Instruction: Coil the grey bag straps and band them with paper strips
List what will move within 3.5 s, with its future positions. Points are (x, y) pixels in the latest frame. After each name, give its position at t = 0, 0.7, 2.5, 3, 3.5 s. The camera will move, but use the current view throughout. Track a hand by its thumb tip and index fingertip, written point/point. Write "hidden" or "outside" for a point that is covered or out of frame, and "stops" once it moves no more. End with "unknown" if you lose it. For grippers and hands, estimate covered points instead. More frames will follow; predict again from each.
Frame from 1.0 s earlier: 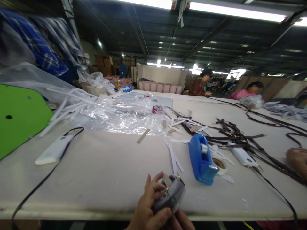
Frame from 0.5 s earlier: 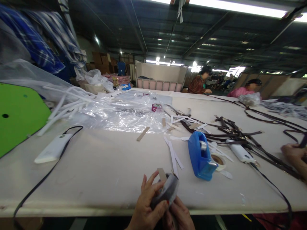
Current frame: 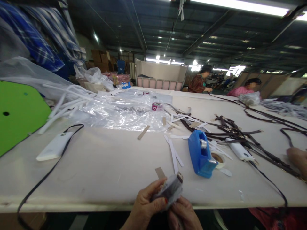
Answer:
white and tan paper strip: (161, 174) (160, 181) hidden hidden (164, 179)
left hand: (165, 201)/(166, 181) (165, 203)/(167, 189) unknown
right hand: (173, 202)/(168, 209) (171, 197)/(165, 202) unknown

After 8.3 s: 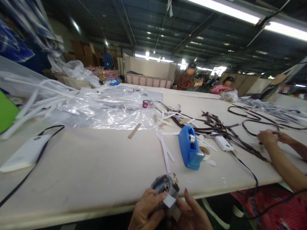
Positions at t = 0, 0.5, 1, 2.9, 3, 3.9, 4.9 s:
coiled grey bag strap with metal clasps: (165, 188) (161, 186) (162, 186) (159, 183) (160, 184) (157, 183) (152, 184)
white and tan paper strip: (170, 203) (168, 206) (167, 198) (165, 193) (164, 191) (161, 194) (158, 194)
left hand: (160, 213)/(166, 196) (159, 209)/(165, 194) (161, 209)/(166, 193) (157, 204)/(161, 188) (157, 202)/(161, 188) (157, 206)/(163, 195) (154, 203)/(159, 195)
right hand: (183, 191)/(167, 195) (170, 202)/(161, 201) (166, 198)/(161, 208) unknown

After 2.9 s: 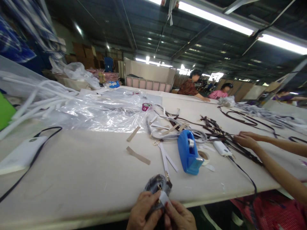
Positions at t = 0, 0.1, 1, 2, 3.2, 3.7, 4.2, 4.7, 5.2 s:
coiled grey bag strap with metal clasps: (158, 188) (158, 190) (155, 189) (151, 189) (152, 188) (143, 186) (148, 188) (153, 191) (154, 193)
white and tan paper strip: (164, 199) (163, 197) (160, 200) (156, 200) (155, 195) (158, 192) hidden hidden hidden
left hand: (156, 211)/(160, 194) (155, 209)/(160, 194) (155, 213)/(161, 201) (152, 210)/(157, 201) (151, 206)/(153, 190) (141, 183)/(143, 184) (142, 188)/(142, 199) (153, 204)/(154, 203) (153, 205)/(155, 202)

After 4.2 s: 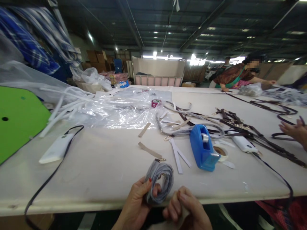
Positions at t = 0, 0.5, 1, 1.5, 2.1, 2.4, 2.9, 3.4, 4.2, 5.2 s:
coiled grey bag strap with metal clasps: (160, 181) (165, 184) (166, 186) (167, 186) (169, 188) (170, 190) (170, 189) (154, 177) (154, 175) hidden
left hand: (153, 180)/(154, 190) (165, 196)/(165, 196) (165, 197)/(167, 195) (167, 197)/(165, 180) (170, 202)/(173, 191) (170, 204)/(173, 193) (171, 201)/(173, 193) (156, 171)/(155, 174) (150, 171)/(149, 166) unknown

